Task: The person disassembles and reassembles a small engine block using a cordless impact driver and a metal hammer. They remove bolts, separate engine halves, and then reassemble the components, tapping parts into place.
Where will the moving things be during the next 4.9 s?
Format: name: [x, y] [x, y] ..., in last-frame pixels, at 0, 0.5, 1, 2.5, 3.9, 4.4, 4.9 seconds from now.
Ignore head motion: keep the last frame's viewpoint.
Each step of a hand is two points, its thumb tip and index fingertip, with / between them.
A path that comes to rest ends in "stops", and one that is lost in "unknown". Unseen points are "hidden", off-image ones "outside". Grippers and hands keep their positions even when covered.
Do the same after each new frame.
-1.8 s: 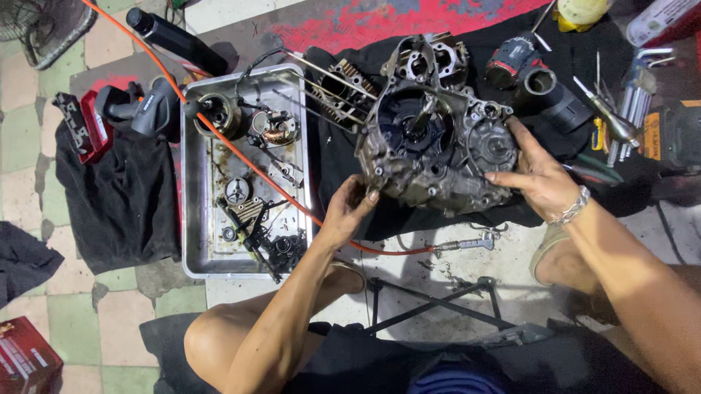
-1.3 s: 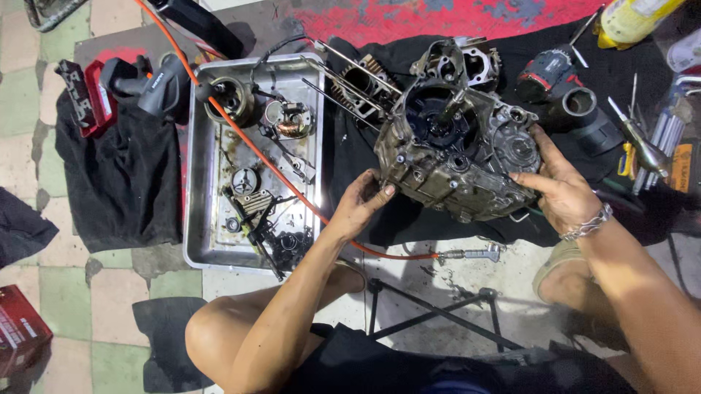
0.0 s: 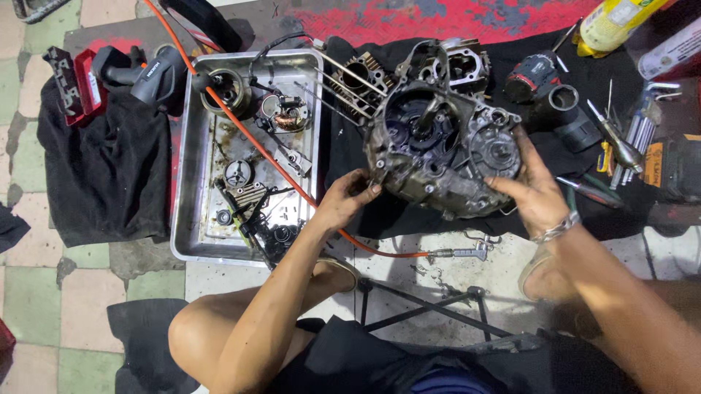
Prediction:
engine crankcase with long studs: [440, 148] [460, 149] [470, 154] [470, 154] [470, 129] [448, 161] [443, 178]
large steel tube socket: [553, 106] [553, 106] [553, 106] [553, 106] [553, 106] [533, 112] [534, 117]
left hand: [380, 189]/[379, 181] [397, 174]/[392, 172] [372, 166]/[374, 175] [382, 232]/[386, 208] [436, 155]/[425, 168] [393, 187]/[388, 201] [380, 202]/[397, 215]
right hand: [491, 184]/[512, 130] [518, 175]/[520, 139] [567, 140]/[571, 122] [413, 232]/[406, 202] [515, 134]/[520, 138] [491, 134]/[498, 159] [478, 160]/[482, 180]

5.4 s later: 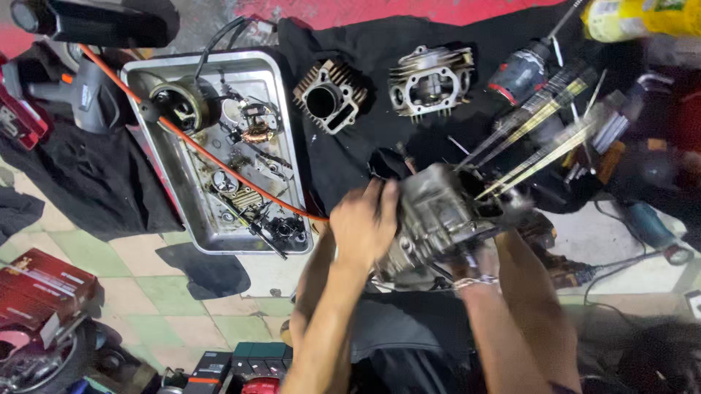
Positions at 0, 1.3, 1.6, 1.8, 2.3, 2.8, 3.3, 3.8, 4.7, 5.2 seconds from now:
engine crankcase with long studs: [436, 222] [437, 171] [441, 161] [434, 157] outside stops
left hand: [391, 187]/[382, 185] [449, 120]/[425, 120] [461, 108]/[432, 107] [419, 121]/[402, 123] [241, 371]/[266, 331] outside [57, 392]/[68, 374] outside outside unknown
right hand: [469, 219]/[459, 209] [443, 201]/[425, 201] [443, 200]/[427, 197] [449, 203]/[431, 195] [297, 393]/[267, 383] [79, 342]/[108, 306] [68, 319]/[95, 308] outside outside outside

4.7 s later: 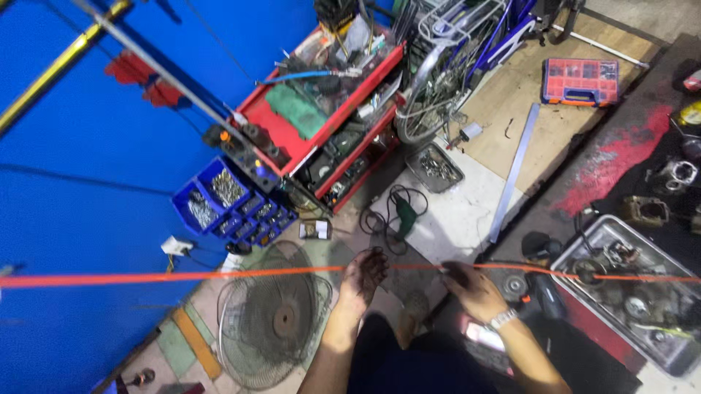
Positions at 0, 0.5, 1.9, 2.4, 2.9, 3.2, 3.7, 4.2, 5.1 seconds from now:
left hand: [359, 253]/[376, 250] [346, 120]/[352, 126] [365, 276]/[375, 257] outside outside outside outside unknown
right hand: [447, 278]/[449, 265] [391, 213]/[393, 206] [379, 311]/[378, 295] outside outside outside outside unknown

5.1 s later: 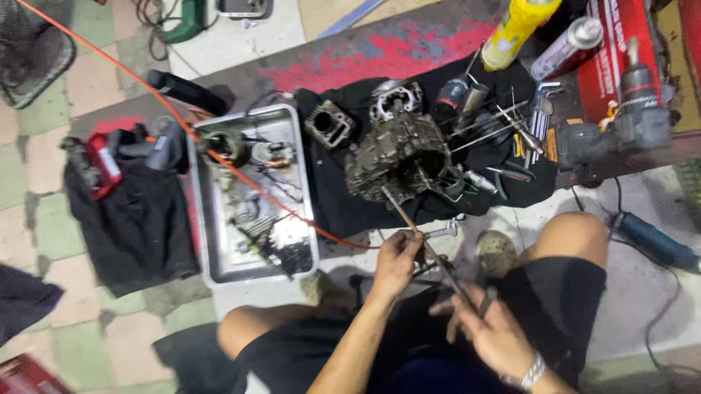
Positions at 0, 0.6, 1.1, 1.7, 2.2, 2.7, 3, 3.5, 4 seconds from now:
T-handle socket wrench: [436, 257] [469, 243] [458, 229] [456, 222] [444, 215] [469, 188] [469, 200] [486, 190] [486, 201]
small chrome socket: [387, 192] [436, 183] [425, 172] [428, 184] [416, 174] [412, 158] [397, 170] [409, 156] [411, 165]
left hand: [418, 231]/[423, 240] [459, 217]/[462, 227] [449, 199]/[452, 213] [571, 264]/[558, 239] [530, 258]/[522, 242] [446, 239]/[465, 237] [469, 181]/[481, 184] [478, 176]/[490, 180] [483, 177]/[493, 181]
right hand: [456, 296]/[443, 275] [484, 271]/[468, 261] [470, 257]/[451, 247] [476, 242]/[462, 240] [461, 244]/[456, 238] [500, 215]/[493, 195] [506, 251]/[505, 218] [527, 264]/[528, 243] [515, 274]/[522, 233]

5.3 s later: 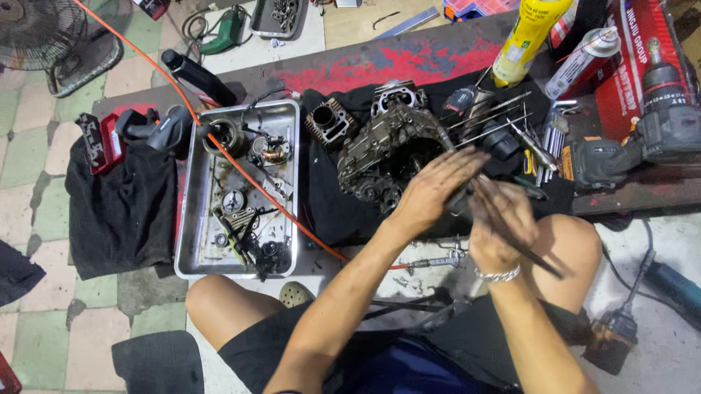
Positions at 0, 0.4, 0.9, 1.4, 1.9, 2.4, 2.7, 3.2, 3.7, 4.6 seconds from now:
T-handle socket wrench: [482, 208] [494, 194] [500, 197] [498, 189] [496, 197] [493, 185] [491, 190] [496, 188] [529, 201] [441, 248]
small chrome socket: [444, 137] [443, 130] [446, 130] [444, 127] [444, 131] [440, 129] [440, 134] [447, 137] [452, 150] hidden
left hand: [462, 188]/[480, 158] [463, 183]/[473, 155] [461, 183]/[485, 159] [462, 178]/[481, 153] [462, 170]/[471, 150] [459, 180]/[465, 151] [453, 177]/[463, 154] [429, 141]/[434, 127] [424, 154]/[434, 137] [234, 74]/[238, 83]
right hand: [477, 192]/[488, 178] [478, 188]/[492, 172] [482, 189]/[499, 172] [488, 188]/[507, 168] [481, 189]/[493, 175] [485, 190]/[495, 177] [486, 190]/[495, 177] [484, 188]/[492, 179] [524, 207]/[534, 200] [448, 247]/[440, 244]

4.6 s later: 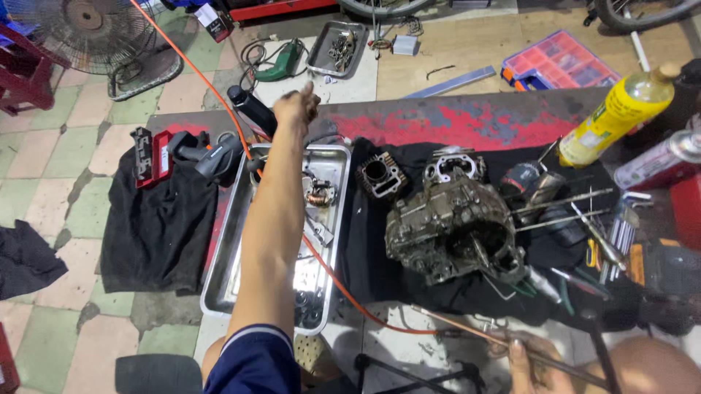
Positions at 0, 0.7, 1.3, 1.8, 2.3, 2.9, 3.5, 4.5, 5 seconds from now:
T-handle socket wrench: [515, 348] [470, 360] [199, 194] [189, 203] [212, 214] stops
large steel tube socket: [541, 195] [541, 195] [541, 195] [541, 195] [541, 195] [541, 195] [567, 183] [572, 250] [583, 248]
small chrome socket: hidden [388, 357] [369, 320] [413, 335] hidden hidden hidden hidden hidden
left hand: [311, 87]/[313, 96] [407, 360]/[407, 340] [202, 237]/[205, 237] [207, 223]/[198, 221] [414, 251]/[407, 252] [517, 319]/[514, 313] [424, 226]/[421, 225] [518, 287]/[519, 267] [542, 288]/[533, 267]
right hand: [517, 342]/[505, 334] [465, 343]/[463, 331] [350, 323]/[356, 305] [395, 334]/[406, 326] outside [698, 312]/[697, 302] [536, 203]/[552, 212] [576, 250]/[564, 262] [580, 247]/[566, 256]

